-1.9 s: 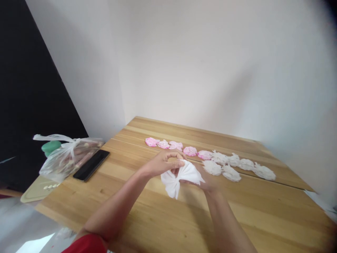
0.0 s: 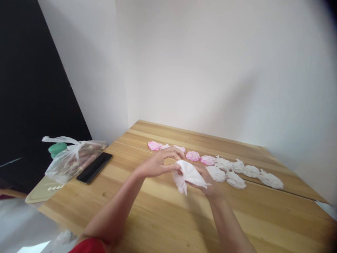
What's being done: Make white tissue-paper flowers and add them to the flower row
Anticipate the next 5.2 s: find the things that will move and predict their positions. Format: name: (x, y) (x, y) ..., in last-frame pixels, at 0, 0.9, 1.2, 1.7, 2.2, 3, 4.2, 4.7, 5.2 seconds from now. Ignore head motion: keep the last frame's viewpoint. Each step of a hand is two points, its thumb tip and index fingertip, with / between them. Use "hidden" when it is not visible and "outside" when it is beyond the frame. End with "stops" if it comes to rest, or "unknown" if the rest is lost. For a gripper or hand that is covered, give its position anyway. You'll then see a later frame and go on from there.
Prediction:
white pleated tissue-paper flower: (188, 176) (189, 172) (189, 165) (187, 164) (187, 158) (197, 160) (187, 156) (182, 173) (179, 174)
purple thread snips: hidden hidden hidden (228, 212) (228, 212) (228, 212) (228, 212) (228, 212) (213, 202)
left hand: (182, 168)/(182, 167) (184, 166)/(182, 170) (180, 156)/(181, 152) (186, 162)/(186, 162) (188, 162)/(184, 161) (188, 160)/(187, 159) (181, 161)/(180, 163) (176, 178)/(175, 180) (173, 179)/(173, 181)
right hand: (184, 181)/(181, 176) (188, 176)/(181, 172) (186, 169)/(180, 167) (184, 170)/(179, 167) (183, 164)/(179, 162) (191, 162)/(185, 151) (196, 159)/(193, 156) (217, 191)/(212, 187) (208, 193)/(212, 184)

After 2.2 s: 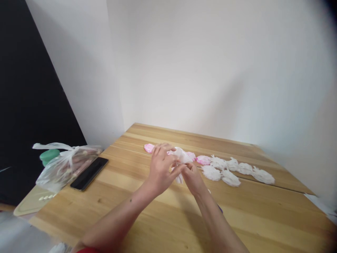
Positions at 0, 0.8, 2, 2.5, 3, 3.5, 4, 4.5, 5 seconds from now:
white pleated tissue-paper flower: (182, 158) (191, 160) (182, 157) (178, 174) (175, 175) (177, 176) (177, 176) (182, 179) (184, 178)
purple thread snips: (220, 209) (220, 209) (220, 209) (220, 209) (208, 201) (211, 194) (217, 193) (203, 194) (203, 194)
short white tie strip: hidden hidden hidden hidden hidden (208, 187) (212, 193) (208, 188) (178, 196)
left hand: (182, 163)/(178, 162) (182, 161)/(181, 159) (176, 162)/(176, 164) (172, 179)/(172, 181) (170, 180)/(170, 182) (171, 182)/(171, 183) (172, 182)/(172, 183) (175, 184)/(175, 185) (174, 183)/(176, 183)
right hand: (178, 165)/(174, 163) (186, 162)/(179, 152) (190, 159)/(188, 156) (213, 190)/(209, 186) (205, 192)/(208, 183) (210, 197)/(210, 186) (223, 194)/(220, 188) (208, 186)/(209, 191) (176, 191)/(174, 191)

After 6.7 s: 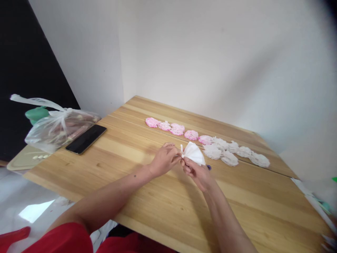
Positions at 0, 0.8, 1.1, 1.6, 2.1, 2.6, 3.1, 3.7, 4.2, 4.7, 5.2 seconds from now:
white pleated tissue-paper flower: (193, 154) (191, 154) (191, 155) (191, 159) (187, 154) (186, 149) (186, 151) (190, 154) (185, 152) (184, 153) (180, 152)
short white tie strip: (182, 152) (180, 152) (180, 149) (187, 163) (183, 157) (182, 155) (182, 155) (182, 156) (185, 157) (185, 154) hidden
left hand: (182, 156)/(179, 157) (181, 155)/(182, 151) (181, 155)/(181, 156) (186, 161)/(184, 160) (184, 156)/(182, 151) (182, 152)/(176, 147) (182, 154)/(180, 151) (182, 156)/(183, 155) (175, 146)/(178, 148) (187, 159)/(188, 156) (182, 153)/(185, 150)
right hand: (184, 157)/(183, 160) (183, 158)/(182, 165) (184, 158)/(181, 164) (189, 166)/(187, 167) (188, 160)/(187, 162) (185, 159)/(186, 162) (184, 158)/(186, 159) (184, 159)/(183, 162) (187, 157)/(186, 161) (185, 157)/(182, 158) (183, 160)/(178, 156)

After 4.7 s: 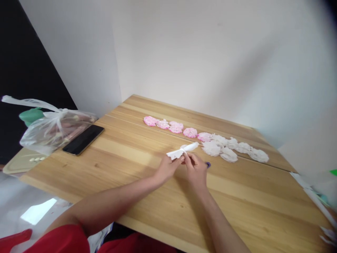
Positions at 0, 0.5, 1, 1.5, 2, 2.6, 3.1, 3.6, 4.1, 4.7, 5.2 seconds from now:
white pleated tissue-paper flower: (183, 150) (179, 150) (176, 152) (177, 150) (176, 151) (182, 159) (184, 168) (184, 161) (180, 151) (184, 156) (184, 157)
left hand: (186, 157)/(187, 154) (180, 151)/(184, 148) (184, 157)/(183, 155) (185, 156)/(179, 162) (183, 161)/(179, 160) (180, 159)/(178, 166) (183, 167)/(174, 172) (186, 161)/(176, 169) (182, 152)/(178, 159) (184, 157)/(184, 166) (187, 158)/(180, 166)
right hand: (184, 155)/(181, 155) (182, 158)/(177, 154) (187, 159)/(187, 148) (186, 158)/(182, 153) (186, 157)/(183, 158) (189, 155)/(185, 155) (184, 160)/(177, 161) (195, 151)/(184, 148) (178, 161)/(177, 157) (183, 157)/(179, 151) (188, 161)/(182, 153)

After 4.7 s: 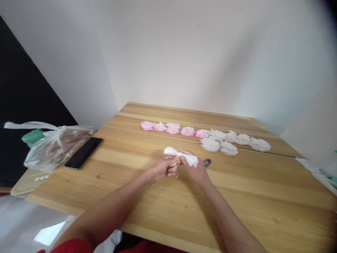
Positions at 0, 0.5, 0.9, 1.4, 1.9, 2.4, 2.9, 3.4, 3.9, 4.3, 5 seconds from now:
white pleated tissue-paper flower: (181, 156) (181, 157) (177, 153) (181, 164) (181, 162) (183, 165) (176, 159) (179, 161) (184, 159) (176, 156) (166, 145)
left hand: (180, 157)/(182, 166) (184, 158)/(178, 167) (176, 153)/(174, 161) (178, 164)/(174, 168) (180, 164)/(177, 171) (178, 162)/(178, 167) (177, 156)/(174, 162) (180, 158)/(176, 165) (177, 161)/(179, 165) (172, 157)/(173, 162) (165, 149)/(165, 153)
right hand: (180, 157)/(177, 152) (185, 161)/(179, 154) (186, 160)/(181, 148) (182, 163)/(179, 162) (180, 163)/(184, 169) (181, 160)/(189, 170) (183, 159)/(180, 152) (181, 159)/(185, 167) (184, 159)/(186, 166) (181, 156)/(181, 167) (177, 162)/(176, 167)

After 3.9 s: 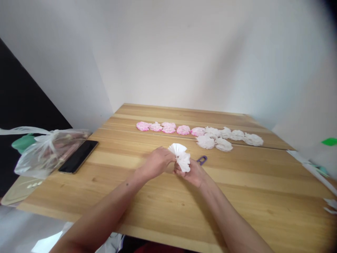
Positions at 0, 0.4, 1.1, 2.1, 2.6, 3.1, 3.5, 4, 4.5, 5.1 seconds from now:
white pleated tissue-paper flower: (180, 157) (172, 155) (162, 144) (161, 147) (161, 148) (160, 145) (161, 144) (164, 146) (175, 164) (177, 160)
purple thread snips: (201, 161) (201, 161) (201, 161) (201, 161) (201, 161) (201, 161) (206, 162) (205, 165) (208, 167) (213, 170)
left hand: (173, 160)/(175, 164) (169, 156)/(170, 161) (161, 149)/(161, 153) (161, 151)/(160, 155) (162, 152)/(160, 157) (160, 148)/(159, 152) (160, 146)/(158, 152) (163, 149)/(159, 154) (178, 167)/(170, 174) (182, 169)/(179, 174)
right hand: (179, 157)/(182, 164) (177, 154)/(177, 166) (174, 161)/(173, 166) (199, 179)/(193, 168) (198, 176)/(191, 167) (200, 172)/(197, 161) (208, 166)/(202, 159) (211, 167)/(203, 164) (199, 166)/(191, 160) (184, 167)/(183, 167)

